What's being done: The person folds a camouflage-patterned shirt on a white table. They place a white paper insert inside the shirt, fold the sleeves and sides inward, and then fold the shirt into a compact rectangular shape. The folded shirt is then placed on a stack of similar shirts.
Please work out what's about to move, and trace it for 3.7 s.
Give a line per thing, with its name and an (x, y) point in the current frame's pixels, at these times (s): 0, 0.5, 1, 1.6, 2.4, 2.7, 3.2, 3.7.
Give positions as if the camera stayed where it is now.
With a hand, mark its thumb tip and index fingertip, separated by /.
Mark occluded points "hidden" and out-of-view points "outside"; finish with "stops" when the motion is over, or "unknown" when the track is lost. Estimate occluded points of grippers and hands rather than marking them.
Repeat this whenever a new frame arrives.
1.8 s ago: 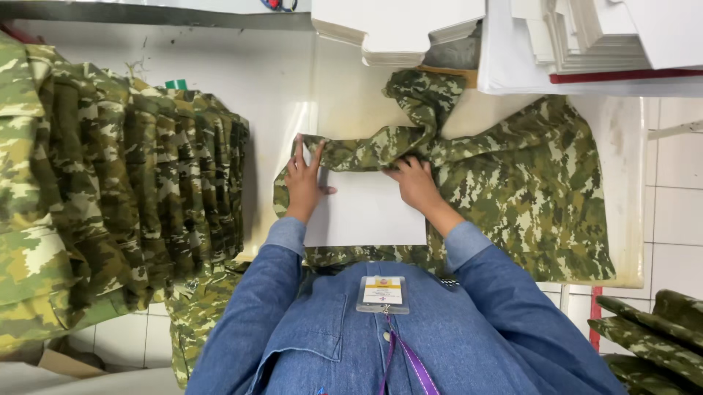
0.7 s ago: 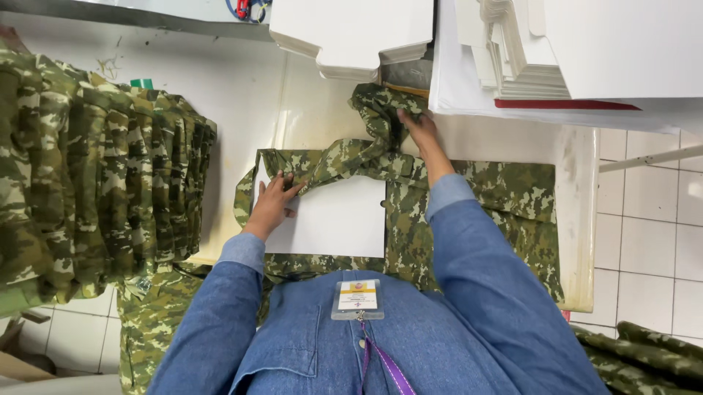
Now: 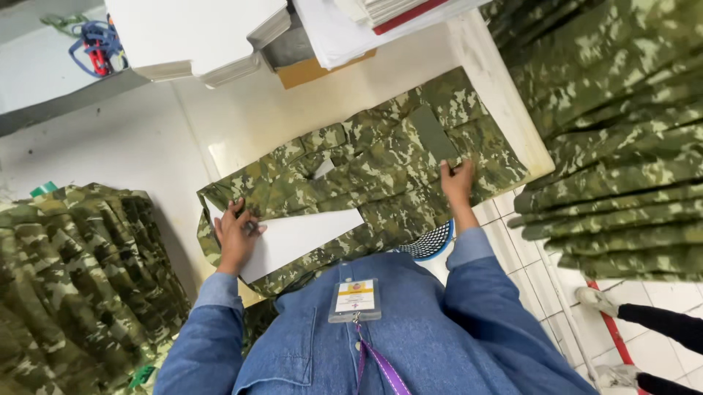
green camouflage shirt: (368, 181) (363, 187) (351, 184) (355, 177) (353, 168) (365, 180) (362, 179) (360, 187)
left hand: (266, 235)/(258, 229) (279, 270)/(259, 226) (249, 266)/(271, 235) (271, 240)/(260, 236) (257, 226)/(251, 224) (276, 222)/(270, 222) (268, 221)/(265, 223) (267, 222)/(263, 224)
right hand: (444, 163)/(468, 161) (334, 278)/(345, 261) (333, 146)/(329, 154) (294, 120)/(289, 122) (463, 104)/(473, 91) (458, 88)/(469, 68) (491, 108)/(481, 97) (498, 127)/(498, 125)

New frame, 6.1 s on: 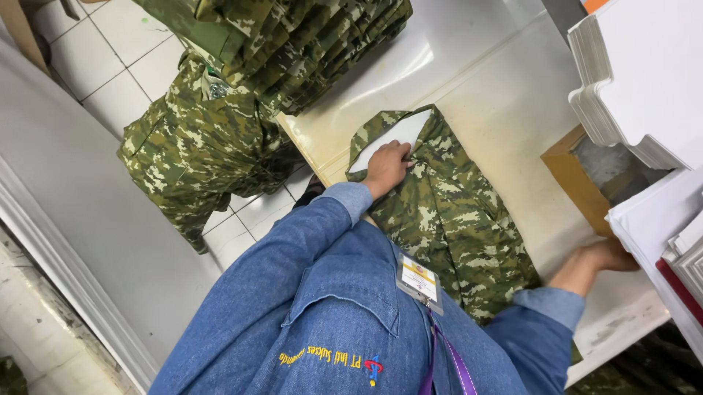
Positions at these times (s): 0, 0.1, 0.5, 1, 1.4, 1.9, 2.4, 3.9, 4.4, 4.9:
green camouflage shirt: (456, 225) (451, 223) (427, 221) (421, 216) (424, 219) (460, 249) (462, 244) (447, 150) (439, 178) (449, 178)
left hand: (409, 168)/(404, 168) (407, 169)/(402, 168) (407, 175)/(400, 154) (406, 177)/(400, 153) (406, 177)/(403, 160) (414, 209)/(446, 201) (372, 191)/(401, 195) (383, 183)/(373, 177) (429, 147)/(412, 141) (447, 146)/(468, 124)
right hand: (626, 256)/(649, 253) (566, 209)/(576, 208) (407, 171)/(408, 167) (405, 163)/(401, 158) (410, 166)/(405, 168) (519, 332)/(532, 343) (493, 308)/(503, 312) (441, 226)/(459, 220) (494, 184)/(487, 194) (494, 180)/(535, 157)

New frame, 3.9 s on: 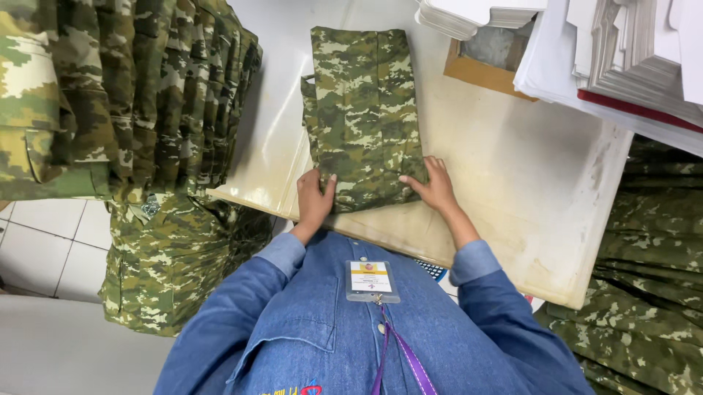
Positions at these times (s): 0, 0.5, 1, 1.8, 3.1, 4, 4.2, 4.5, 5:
green camouflage shirt: (365, 121) (375, 147) (382, 141) (382, 155) (392, 197) (396, 196) (406, 179) (413, 176) (414, 176)
left hand: (335, 183)/(324, 184) (346, 129)/(332, 133) (362, 118)/(365, 89) (359, 121)/(363, 107) (389, 182)/(375, 163) (371, 180)/(374, 166) (388, 162)/(383, 134) (397, 155)/(376, 130) (394, 132)/(372, 126)
right hand: (405, 183)/(417, 168) (419, 120)/(423, 132) (417, 117)/(433, 78) (412, 113)/(415, 112) (379, 123)/(386, 127) (368, 114)/(374, 114) (419, 88)/(421, 76) (467, 56)/(472, 49) (468, 54)/(467, 49)

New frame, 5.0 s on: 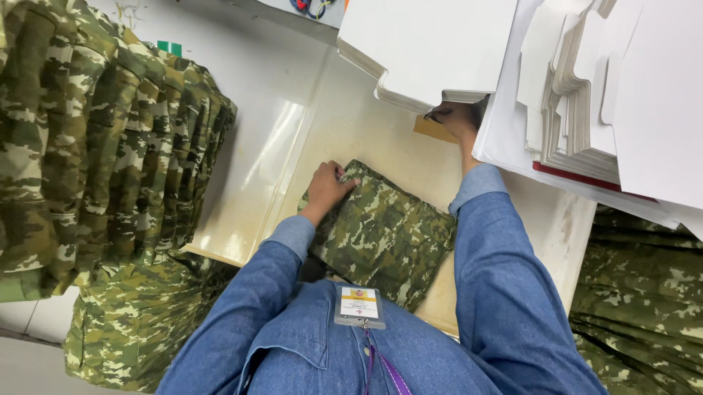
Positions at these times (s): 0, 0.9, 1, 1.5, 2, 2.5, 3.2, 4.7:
green camouflage shirt: (382, 233) (366, 239) (368, 239) (367, 238) (368, 239) (371, 240) (384, 231) (380, 229)
left hand: (362, 190)/(342, 182) (345, 185)/(341, 185) (344, 185)/(341, 186) (344, 186)/(341, 186) (346, 186)/(341, 188) (346, 187)/(342, 189) (342, 183)/(337, 182) (343, 182)/(336, 185)
right hand: (432, 118)/(432, 113) (348, 187)/(342, 173) (350, 182)/(343, 177) (346, 177)/(341, 168) (347, 179)/(347, 176) (346, 176)/(346, 174) (458, 343)/(458, 330) (463, 101)/(469, 100)

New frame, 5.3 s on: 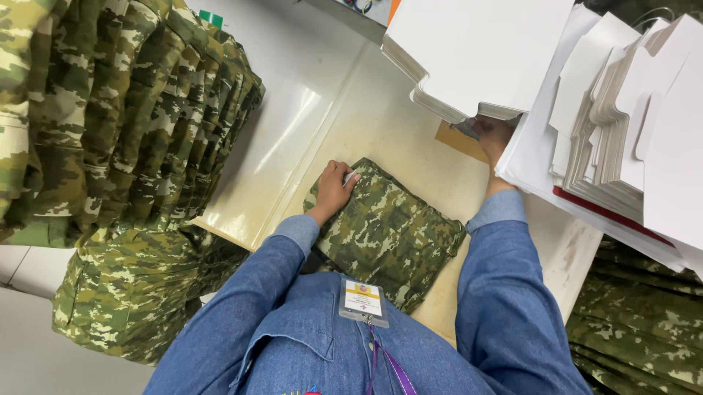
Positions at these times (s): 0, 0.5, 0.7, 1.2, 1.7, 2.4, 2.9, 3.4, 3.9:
green camouflage shirt: (387, 233) (380, 234) (375, 235) (378, 233) (381, 232) (387, 225) (377, 227) (377, 226) (420, 223)
white paper insert: hidden hidden hidden hidden (330, 195) (330, 195) (330, 195) (330, 195) (354, 175)
left hand: (362, 182)/(352, 181) (359, 180)/(353, 181) (360, 179)/(354, 180) (354, 187)/(351, 178) (320, 241)/(310, 229) (327, 240)/(314, 235) (313, 242)/(314, 239) (310, 236)/(309, 234) (348, 235)/(350, 207)
right hand: (473, 127)/(473, 123) (371, 174)/(372, 172) (358, 169)/(356, 167) (383, 172)/(372, 159) (456, 127)/(459, 124) (347, 238)/(350, 235) (310, 231)/(305, 222) (338, 245)/(324, 231) (434, 256)/(472, 247)

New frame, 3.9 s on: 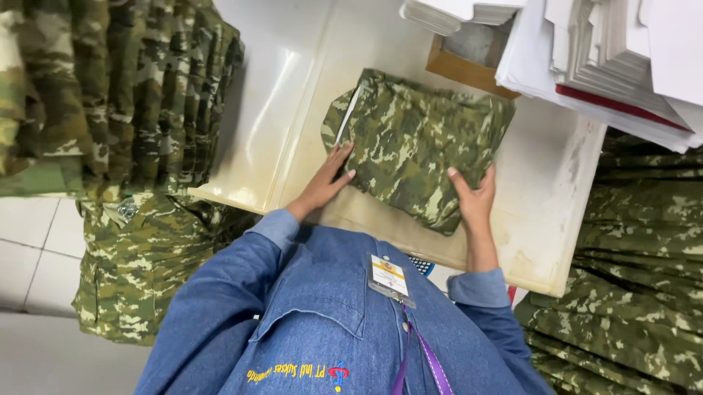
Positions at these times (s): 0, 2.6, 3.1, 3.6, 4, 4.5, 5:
green camouflage shirt: (137, 269) (71, 268) outside (196, 365) (404, 185) (393, 169) (393, 167)
left hand: (353, 176)/(350, 149) (139, 204)/(129, 201) outside (24, 392)/(9, 312) (374, 215)/(380, 185) (374, 199)/(366, 159) (371, 204)/(365, 157)
right hand: (444, 176)/(478, 162) (63, 171)/(95, 172) (143, 346)/(133, 330) (456, 348)/(449, 356) (425, 220)/(433, 194) (397, 140)/(388, 129) (436, 155)/(425, 153)

